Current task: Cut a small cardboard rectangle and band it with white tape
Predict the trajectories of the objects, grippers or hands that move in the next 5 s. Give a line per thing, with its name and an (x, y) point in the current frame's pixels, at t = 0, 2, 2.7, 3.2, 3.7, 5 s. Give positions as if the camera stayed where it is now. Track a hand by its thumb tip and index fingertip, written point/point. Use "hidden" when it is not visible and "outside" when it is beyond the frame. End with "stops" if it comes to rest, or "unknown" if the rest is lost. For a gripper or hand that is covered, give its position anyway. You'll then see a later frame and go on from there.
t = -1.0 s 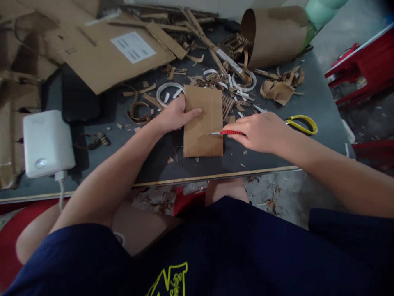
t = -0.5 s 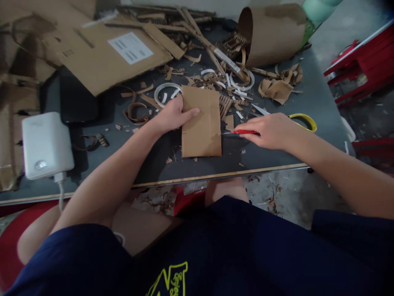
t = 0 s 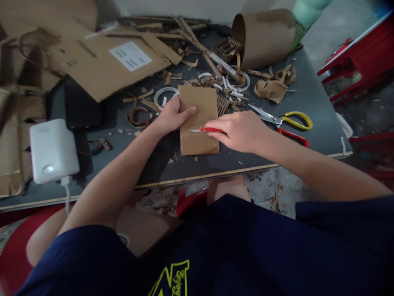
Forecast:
red and black utility knife: (211, 130) (239, 132) (204, 129) (208, 129) (220, 131) (206, 128)
right hand: (212, 132)/(207, 129) (242, 134)/(240, 131) (205, 131)/(210, 128) (208, 132)/(212, 126) (220, 134)/(228, 130) (206, 130)/(211, 124)

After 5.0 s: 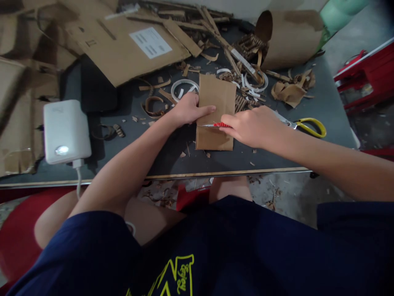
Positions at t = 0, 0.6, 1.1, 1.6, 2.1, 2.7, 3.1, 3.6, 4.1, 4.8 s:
large creased cardboard piece: (216, 113) (218, 114) (216, 115) (217, 114) (207, 66) (203, 70) (207, 71) (210, 77) (215, 80) (217, 84)
red and black utility knife: (222, 125) (230, 129) (251, 131) (258, 133) (266, 79) (255, 78) (258, 73) (259, 75) (265, 75) (266, 80)
left hand: (218, 111)/(202, 116) (213, 115)/(205, 111) (213, 115)/(202, 113) (217, 113)/(203, 116) (207, 83)/(200, 86) (206, 88)/(200, 86) (207, 89)/(202, 85) (209, 89)/(210, 87) (211, 97)/(217, 96) (213, 101)/(219, 99)
right hand: (223, 128)/(226, 122) (233, 131)/(238, 129) (253, 134)/(259, 132) (256, 138)/(259, 135) (234, 88)/(232, 78) (234, 91)/(228, 84) (236, 94)/(228, 83) (233, 101)/(225, 89) (235, 110)/(228, 98) (237, 115)/(230, 99)

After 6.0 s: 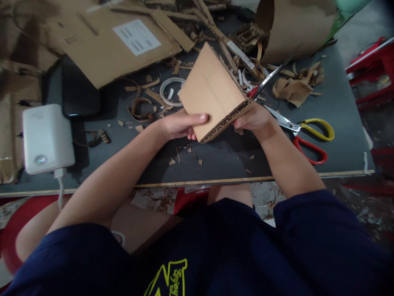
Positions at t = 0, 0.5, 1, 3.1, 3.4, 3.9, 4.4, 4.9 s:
large creased cardboard piece: (212, 93) (198, 69) (206, 114) (188, 75) (189, 74) (213, 69) (214, 108) (212, 110)
red and black utility knife: (263, 84) (271, 63) (271, 67) (254, 69) (275, 79) (277, 86) (280, 98) (280, 98)
left hand: (206, 112)/(210, 126) (206, 110)/(206, 101) (199, 103)/(209, 91) (176, 74)/(177, 78) (173, 75)/(174, 76) (137, 50)/(175, 59) (208, 107)/(200, 96) (205, 106)/(193, 101)
right hand: (231, 129)/(224, 106) (233, 100)/(230, 90) (232, 94)/(234, 81) (233, 83)/(235, 86) (266, 91)/(273, 81) (266, 52)/(243, 63) (242, 54)/(221, 87) (248, 98)/(249, 91)

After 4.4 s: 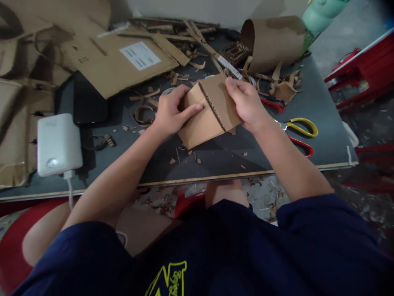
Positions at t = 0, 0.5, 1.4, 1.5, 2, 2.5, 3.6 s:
large creased cardboard piece: (208, 111) (207, 113) (203, 105) (201, 103) (194, 100) (200, 105) (202, 105)
scissors with red and yellow handles: (287, 127) (287, 127) (284, 129) (281, 132) (252, 139) (244, 133) (244, 138)
left hand: (203, 110)/(196, 101) (200, 109)/(190, 107) (196, 98)/(183, 102) (194, 95)/(181, 101) (187, 87)/(178, 96) (198, 95)/(181, 104) (198, 98)/(183, 104)
right hand: (227, 66)/(214, 93) (238, 101)/(239, 96) (295, 141)/(291, 133) (293, 145)/(291, 142) (264, 151)/(256, 155) (247, 143)/(250, 150) (235, 150)/(251, 157)

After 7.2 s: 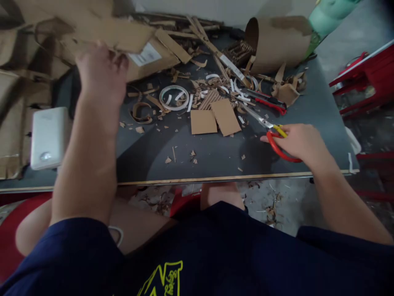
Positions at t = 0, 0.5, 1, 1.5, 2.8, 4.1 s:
large creased cardboard piece: (114, 35) (127, 44) stops
small cardboard rectangle: (225, 117) (227, 117) (234, 76) (203, 111) (210, 90) (201, 114)
small cardboard square: (203, 122) (203, 122) (190, 94) (173, 88) stops
left hand: (118, 47)/(107, 52) (207, 136)/(209, 102) (198, 112)/(191, 78) (203, 117)/(214, 110) (199, 93)/(207, 93) (207, 119)/(201, 116)
right hand: (262, 135)/(278, 141) (232, 138)/(220, 97) (219, 105)/(250, 33) (206, 136)/(217, 80) (221, 105)/(216, 105) (210, 109)/(214, 111)

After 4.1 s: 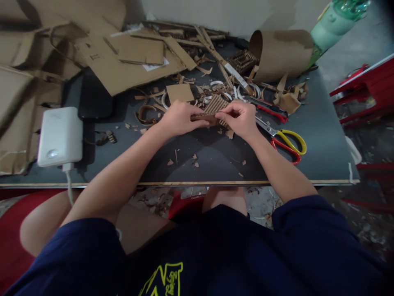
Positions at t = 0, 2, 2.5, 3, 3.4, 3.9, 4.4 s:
small cardboard rectangle: (204, 119) (201, 118) (201, 121) (199, 120) (201, 123) (200, 123) (203, 129)
scissors with red and yellow handles: (275, 133) (245, 137) (242, 139) (239, 137) (242, 140) stops
left hand: (210, 124)/(204, 121) (212, 115)/(205, 111) (212, 118)/(207, 114) (212, 117)/(207, 114) (214, 121)/(207, 120) (213, 121)/(205, 120) (219, 130)/(212, 128)
right hand: (213, 114)/(217, 116) (246, 156)/(244, 153) (241, 155)/(241, 153) (233, 155)/(240, 152) (237, 152)/(251, 156) (240, 149)/(254, 155) (224, 151)/(245, 157)

